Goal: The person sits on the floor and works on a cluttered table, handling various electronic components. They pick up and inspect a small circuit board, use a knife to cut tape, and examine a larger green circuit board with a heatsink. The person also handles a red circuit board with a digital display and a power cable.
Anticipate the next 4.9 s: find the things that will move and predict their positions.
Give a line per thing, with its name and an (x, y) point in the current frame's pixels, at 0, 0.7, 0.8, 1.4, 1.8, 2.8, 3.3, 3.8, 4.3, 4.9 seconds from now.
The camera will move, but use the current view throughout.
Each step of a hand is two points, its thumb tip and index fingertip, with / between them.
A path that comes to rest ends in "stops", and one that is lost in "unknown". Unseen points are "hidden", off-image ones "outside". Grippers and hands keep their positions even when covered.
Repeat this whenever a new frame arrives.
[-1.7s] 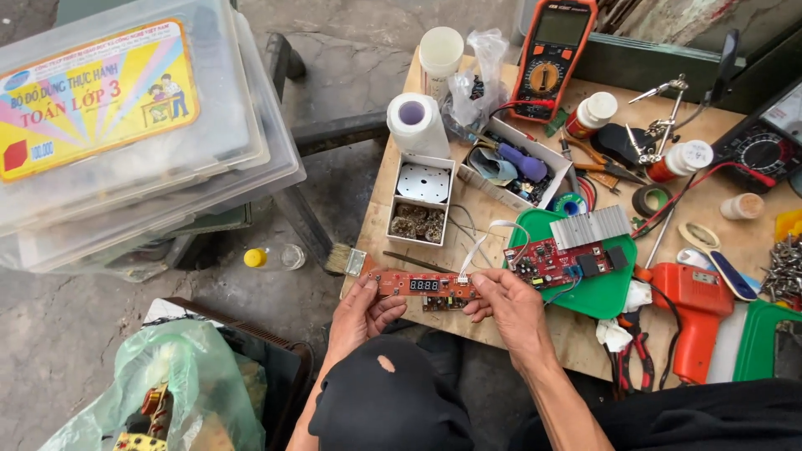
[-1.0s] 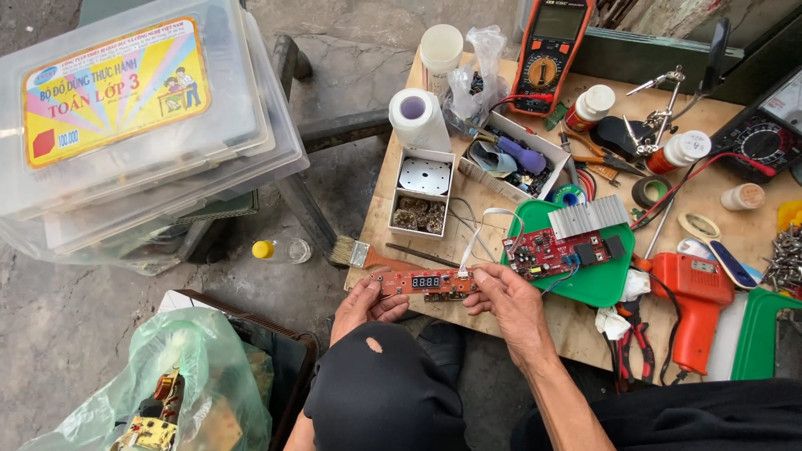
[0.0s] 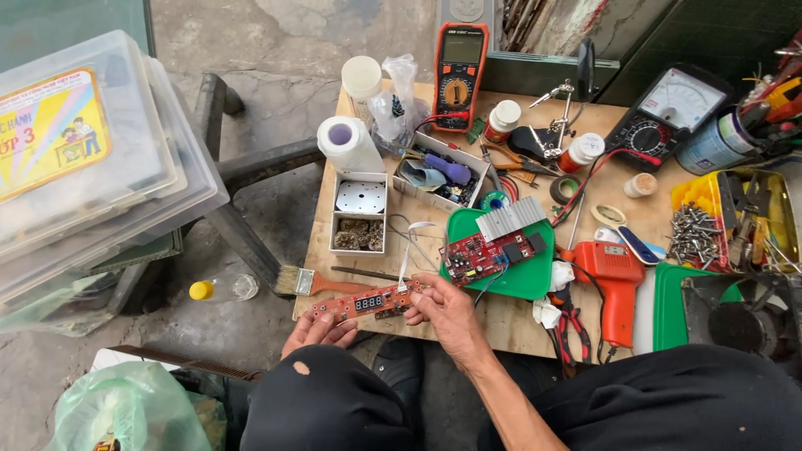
narrow red display circuit board: (367, 303) (363, 232) stops
left hand: (329, 318)/(317, 306) (333, 233)/(323, 220) (329, 227)/(296, 213) unknown
right hand: (413, 294)/(410, 278) (423, 316)/(424, 292) (430, 321)/(428, 299) (497, 330)/(492, 323) (504, 344)/(485, 337) (497, 347)/(490, 335) (494, 363)/(493, 355) (499, 367)/(502, 365) (500, 364)/(504, 360) (515, 343)/(509, 335)

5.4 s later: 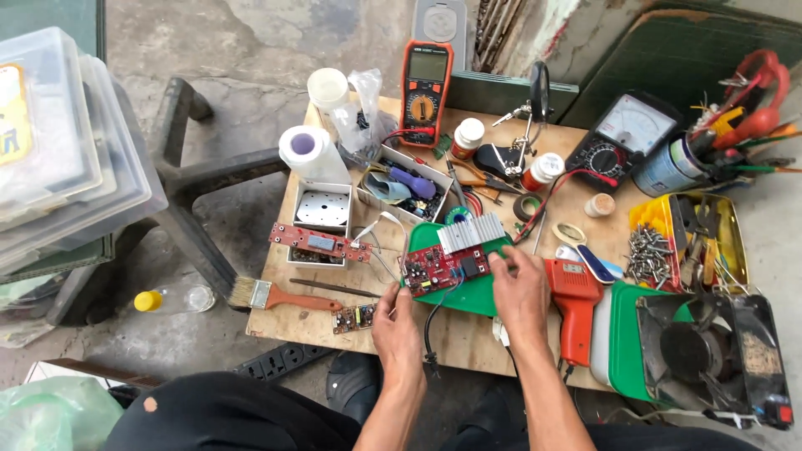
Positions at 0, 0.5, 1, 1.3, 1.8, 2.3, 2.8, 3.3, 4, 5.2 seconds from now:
red and green circuit board with heatsink: (449, 263) (449, 270) (473, 301) (472, 305) stops
short black power cable: (427, 333) (418, 318) (442, 355) (437, 363) (430, 375) (427, 378) (425, 379) (425, 383) stops
left hand: (402, 292)/(398, 283) (398, 293)/(397, 280) (417, 326)/(407, 315) (415, 331)/(410, 315) (412, 334)/(411, 315) (405, 336)/(409, 315) (402, 340)/(406, 316) (406, 341)/(409, 317) stops
right hand: (494, 256)/(503, 248) (489, 269)/(501, 269) (504, 308)/(531, 290) (500, 311)/(528, 293) (504, 317)/(531, 296) (500, 318)/(528, 300) stops

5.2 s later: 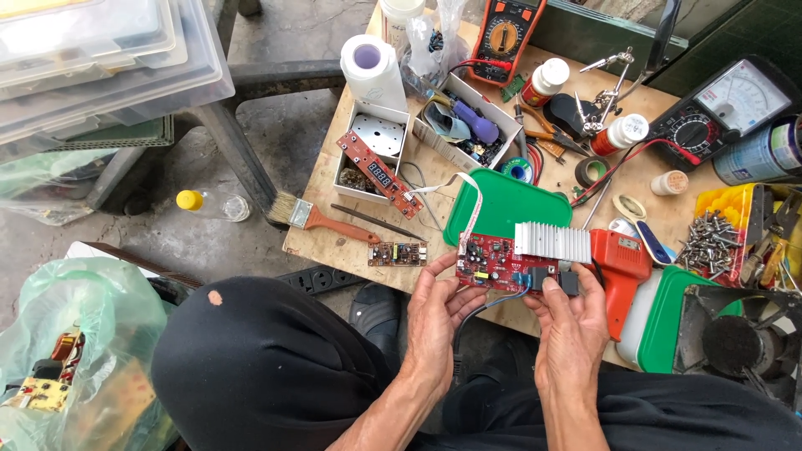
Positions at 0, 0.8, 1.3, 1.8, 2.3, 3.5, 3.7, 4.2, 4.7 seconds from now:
red and green circuit board with heatsink: (520, 262) (521, 258) (522, 258) (522, 257) (513, 258) (527, 250) (527, 249) (524, 220) (483, 205)
short black power cable: (460, 328) (461, 310) (463, 309) (472, 299) (466, 304) (479, 292) (477, 287) (484, 283) (459, 247)
left hand: (453, 282)/(459, 256) (448, 269)/(451, 257) (449, 268)/(455, 256) (452, 266)/(455, 251) (455, 271)/(446, 259) (461, 290)/(459, 249) (459, 279)/(465, 257) (474, 261)/(478, 248) (460, 245)/(465, 242)
right hand: (549, 282)/(576, 263) (550, 280)/(586, 259) (552, 280)/(587, 260) (551, 279)/(585, 258) (544, 280)/(577, 258) (559, 257)/(584, 239) (558, 249)/(582, 231) (564, 182)/(586, 162) (512, 256)/(506, 242)

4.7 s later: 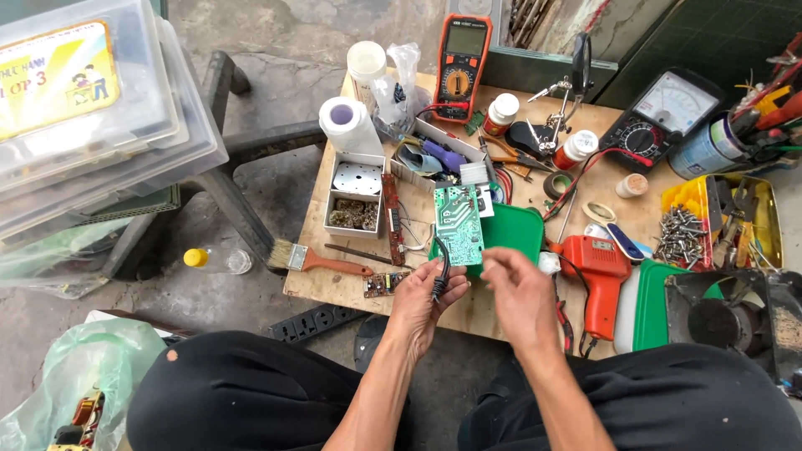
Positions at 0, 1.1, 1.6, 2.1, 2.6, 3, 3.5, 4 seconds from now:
red and green circuit board with heatsink: (459, 224) (463, 224) (462, 220) (461, 217) (467, 217) stops
left hand: (443, 263)/(449, 260) (412, 260)/(455, 269) (425, 259)/(426, 252) (461, 256)/(459, 257) (465, 249)/(471, 264) (470, 244)/(472, 258) stops
right hand: (488, 265)/(481, 254) (485, 253)/(494, 240) (485, 249)/(493, 236) (482, 247)/(490, 233) (489, 243)/(494, 231) stops

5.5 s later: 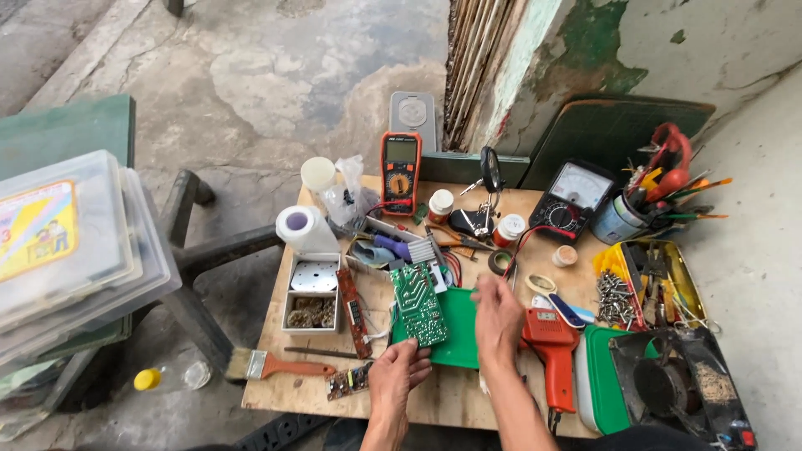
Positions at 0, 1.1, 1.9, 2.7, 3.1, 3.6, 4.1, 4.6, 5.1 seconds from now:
helping-hands magnifier stand: (480, 207) (493, 218) (474, 273) (466, 257) (464, 258) (459, 260) (457, 255) (442, 244) (500, 209)
right hand: (488, 277)/(472, 289) (497, 229)/(491, 226) (476, 288)/(471, 280) (471, 275)/(471, 272) (479, 281)/(479, 280) (479, 276)/(478, 279) (513, 283)/(503, 280) (449, 254)/(468, 252) (501, 220)/(494, 222)

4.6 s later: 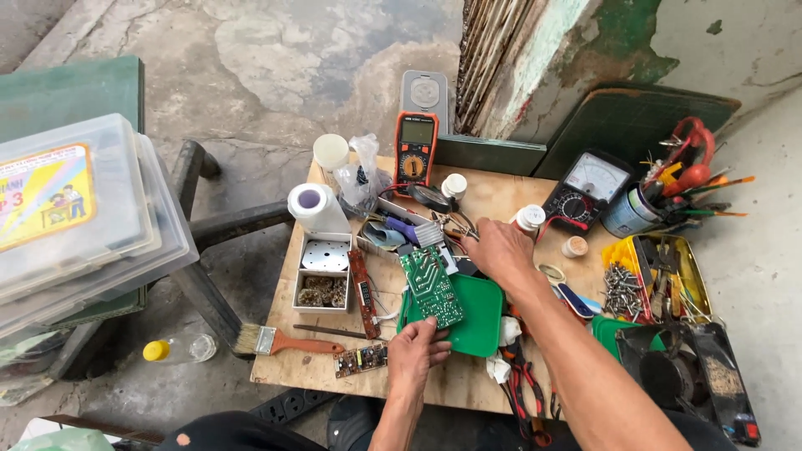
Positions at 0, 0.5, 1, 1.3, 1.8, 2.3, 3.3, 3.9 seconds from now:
helping-hands magnifier stand: (457, 228) (519, 196) (505, 174) stops
left hand: (432, 316)/(438, 330) (431, 314)/(438, 325) (431, 320)/(437, 329) (426, 319)/(434, 328) (448, 336)/(451, 353) (437, 337)/(428, 341) (424, 317)/(413, 290) (433, 327)/(413, 297)
right hand: (465, 238)/(483, 237) (521, 206)/(512, 208) (499, 183)/(495, 185) (521, 173)/(532, 178) outside/(786, 344) (748, 402)/(770, 386) (601, 380)/(611, 344) (629, 372)/(637, 343)

